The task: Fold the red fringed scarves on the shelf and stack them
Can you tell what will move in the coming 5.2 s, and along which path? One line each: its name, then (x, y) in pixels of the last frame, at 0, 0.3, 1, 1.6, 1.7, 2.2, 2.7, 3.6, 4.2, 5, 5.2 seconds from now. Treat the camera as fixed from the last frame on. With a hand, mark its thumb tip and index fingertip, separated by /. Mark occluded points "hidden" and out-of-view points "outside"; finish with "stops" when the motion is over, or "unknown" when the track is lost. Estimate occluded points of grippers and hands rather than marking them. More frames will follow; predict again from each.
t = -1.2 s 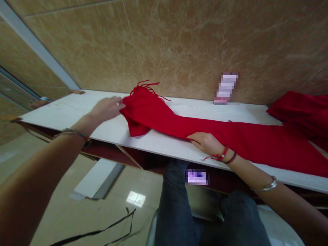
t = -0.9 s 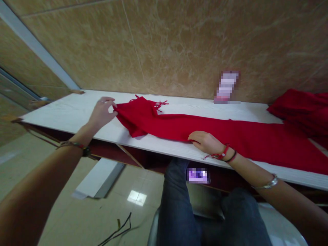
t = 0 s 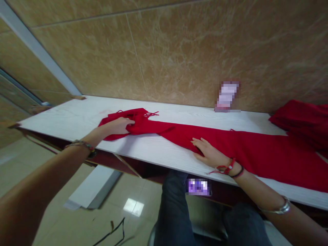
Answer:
red fringed scarf: (191, 135) (190, 134) (190, 138) (190, 140) (190, 140) (189, 135) (187, 132) (189, 132) (189, 134) (191, 142) (192, 141)
left hand: (130, 129)/(135, 126) (109, 99)/(109, 96) unknown
right hand: (194, 153)/(188, 146) (197, 150)/(185, 144) (195, 155)/(184, 149) (197, 143)/(195, 133) (198, 144)/(196, 134) (183, 154)/(181, 145) (181, 143)/(174, 141) (184, 142)/(185, 142) (190, 142)/(191, 143) (203, 159)/(199, 159) (202, 158)/(197, 157)

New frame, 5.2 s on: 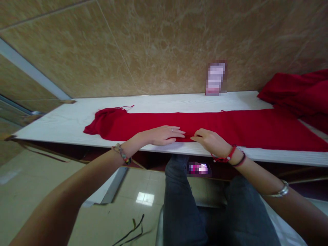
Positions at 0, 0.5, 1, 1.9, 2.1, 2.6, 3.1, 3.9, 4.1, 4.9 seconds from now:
left hand: (175, 139)/(184, 138) (181, 134)/(189, 132) (188, 129)/(192, 121) (164, 127)/(169, 121) (159, 125)/(163, 120) (157, 121)/(160, 116) (156, 116)/(158, 117) (162, 121)/(165, 114) (169, 121)/(172, 114) (168, 114)/(168, 113)
right hand: (195, 140)/(191, 141) (195, 140)/(189, 141) (195, 140)/(189, 141) (168, 137)/(167, 137) (161, 132)/(160, 131) (160, 139)/(159, 140) (158, 140)/(156, 141) (169, 142)/(159, 137) (168, 141)/(161, 136) (167, 138)/(167, 139)

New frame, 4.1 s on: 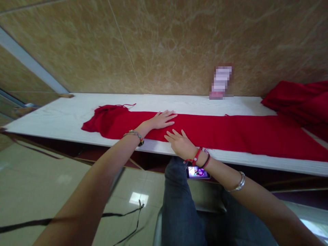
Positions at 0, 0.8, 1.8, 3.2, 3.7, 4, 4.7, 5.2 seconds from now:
red fringed scarf: (186, 127) (183, 127) (217, 129) (224, 127) (227, 125) (227, 124) (228, 127) (229, 131)
left hand: (172, 122)/(175, 115) (172, 115)/(171, 114) (283, 112)/(286, 111) (253, 149)/(267, 138) (245, 135)/(263, 130) (245, 136)/(253, 133) (243, 139)/(243, 138) (257, 158)/(277, 148)
right hand: (171, 143)/(164, 138) (171, 139)/(170, 141) outside/(310, 136) (309, 145)/(285, 138) (318, 142)/(297, 136) (314, 146)/(300, 144) (324, 148)/(309, 147) outside/(312, 145)

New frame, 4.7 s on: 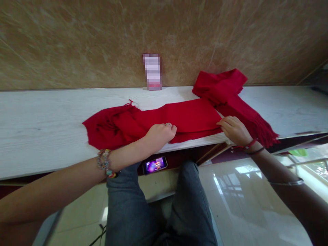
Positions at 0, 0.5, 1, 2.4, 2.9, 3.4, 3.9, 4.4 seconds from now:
red fringed scarf: (158, 120) (159, 124) (155, 123) (133, 121) (137, 120) (143, 120) (139, 118) (150, 118)
left hand: (167, 130)/(171, 129) (179, 144)/(192, 132) (185, 123)/(184, 112) (141, 115)/(145, 108) (144, 117)/(148, 108) unknown
right hand: (220, 125)/(215, 126) (221, 125)/(214, 124) (196, 112)/(196, 106) (170, 106)/(168, 99) (182, 99)/(184, 93) (185, 100)/(184, 95) (158, 109)/(155, 103) unknown

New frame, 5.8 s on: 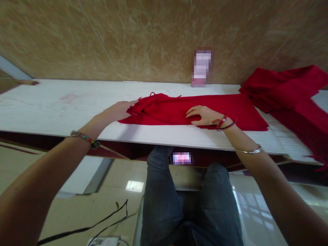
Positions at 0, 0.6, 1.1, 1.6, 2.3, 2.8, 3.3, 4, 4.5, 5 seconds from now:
red fringed scarf: (186, 111) (183, 111) (183, 112) (183, 113) (181, 112) (180, 111) (180, 111) (181, 112) stops
right hand: (191, 123)/(185, 120) (192, 118)/(190, 119) (191, 124)/(190, 122) (197, 103)/(198, 104) (196, 106)/(193, 104) (191, 118)/(184, 113) (195, 117)/(190, 113) (197, 114)/(194, 112) (196, 114)/(194, 113) (193, 115)/(190, 112)

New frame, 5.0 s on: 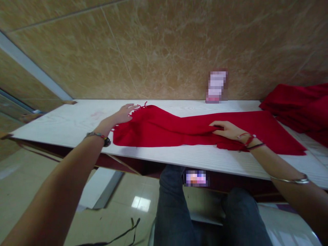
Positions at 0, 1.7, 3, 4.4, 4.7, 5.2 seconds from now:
red fringed scarf: (196, 131) (187, 130) (184, 127) (185, 130) stops
left hand: (132, 117)/(139, 108) (136, 131)/(142, 128) (151, 136)/(155, 137) (165, 138)/(173, 138) (173, 141)/(180, 140) (172, 141)/(181, 142)
right hand: (212, 132)/(208, 129) (243, 138)/(233, 137) (255, 139)/(245, 138) (298, 151)/(278, 142) (275, 150)/(259, 142) (264, 149)/(249, 143)

